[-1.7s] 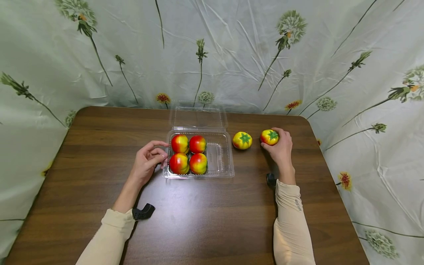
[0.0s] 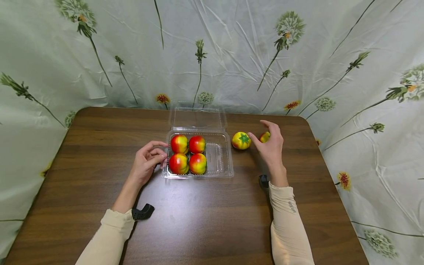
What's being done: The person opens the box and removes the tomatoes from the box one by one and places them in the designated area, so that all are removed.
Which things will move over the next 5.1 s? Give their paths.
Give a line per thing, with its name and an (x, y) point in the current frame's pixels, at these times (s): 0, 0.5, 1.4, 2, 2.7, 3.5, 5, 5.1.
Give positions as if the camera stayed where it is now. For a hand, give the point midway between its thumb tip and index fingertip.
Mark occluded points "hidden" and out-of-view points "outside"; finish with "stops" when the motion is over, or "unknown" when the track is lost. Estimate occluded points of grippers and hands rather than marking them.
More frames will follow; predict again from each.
red and yellow tomato: (197, 163) (197, 163) (197, 163) (197, 163) (198, 164) (198, 164) (215, 146) (217, 146)
right hand: (254, 128) (234, 133) (207, 149) (199, 157) (196, 163) (196, 164) (215, 147) (216, 146)

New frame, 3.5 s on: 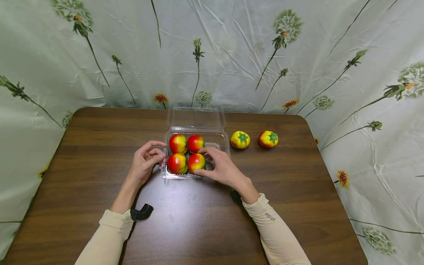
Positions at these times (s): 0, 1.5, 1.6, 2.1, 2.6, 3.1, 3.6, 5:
red and yellow tomato: (196, 163) (214, 146) (216, 145) (222, 142) (213, 158) (213, 162) (214, 159) (229, 140)
right hand: (194, 164) (213, 146) (214, 145) (221, 141) (209, 153) (205, 161) (205, 158) (226, 132)

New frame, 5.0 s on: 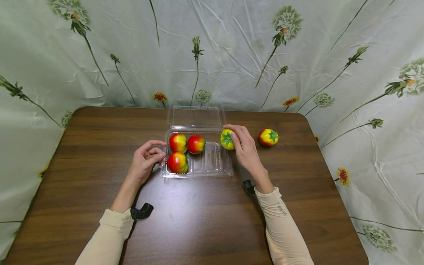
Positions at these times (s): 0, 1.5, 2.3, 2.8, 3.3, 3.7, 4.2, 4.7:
red and yellow tomato: (229, 139) (229, 141) (252, 131) (275, 129) (294, 133) (293, 137) (292, 139) (291, 140)
right hand: (226, 131) (222, 139) (248, 130) (271, 126) (291, 129) (292, 134) (291, 137) (289, 136)

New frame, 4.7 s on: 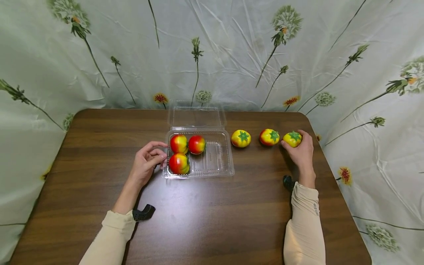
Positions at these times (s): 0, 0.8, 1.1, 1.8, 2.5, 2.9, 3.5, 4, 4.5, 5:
right hand: (290, 136) (298, 129) (292, 128) (265, 127) (243, 131) (232, 135) (210, 140) (198, 143) (195, 146) (193, 149)

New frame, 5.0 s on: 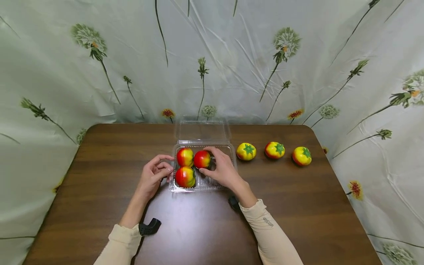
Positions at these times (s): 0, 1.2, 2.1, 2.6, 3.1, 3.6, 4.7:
red and yellow tomato: (202, 159) (209, 155) (239, 157) (251, 165) (256, 170) (253, 173) (254, 177)
right hand: (199, 160) (205, 155) (235, 157) (246, 165) (251, 170) (249, 174) (247, 173)

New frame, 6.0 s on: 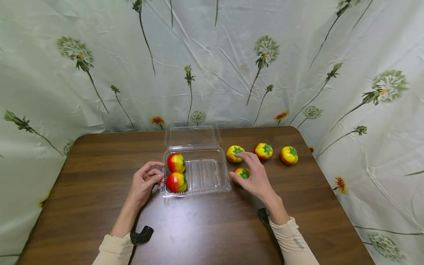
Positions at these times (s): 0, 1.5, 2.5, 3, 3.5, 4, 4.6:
right hand: (231, 166) (191, 170) (182, 174) (175, 177) (174, 180) stops

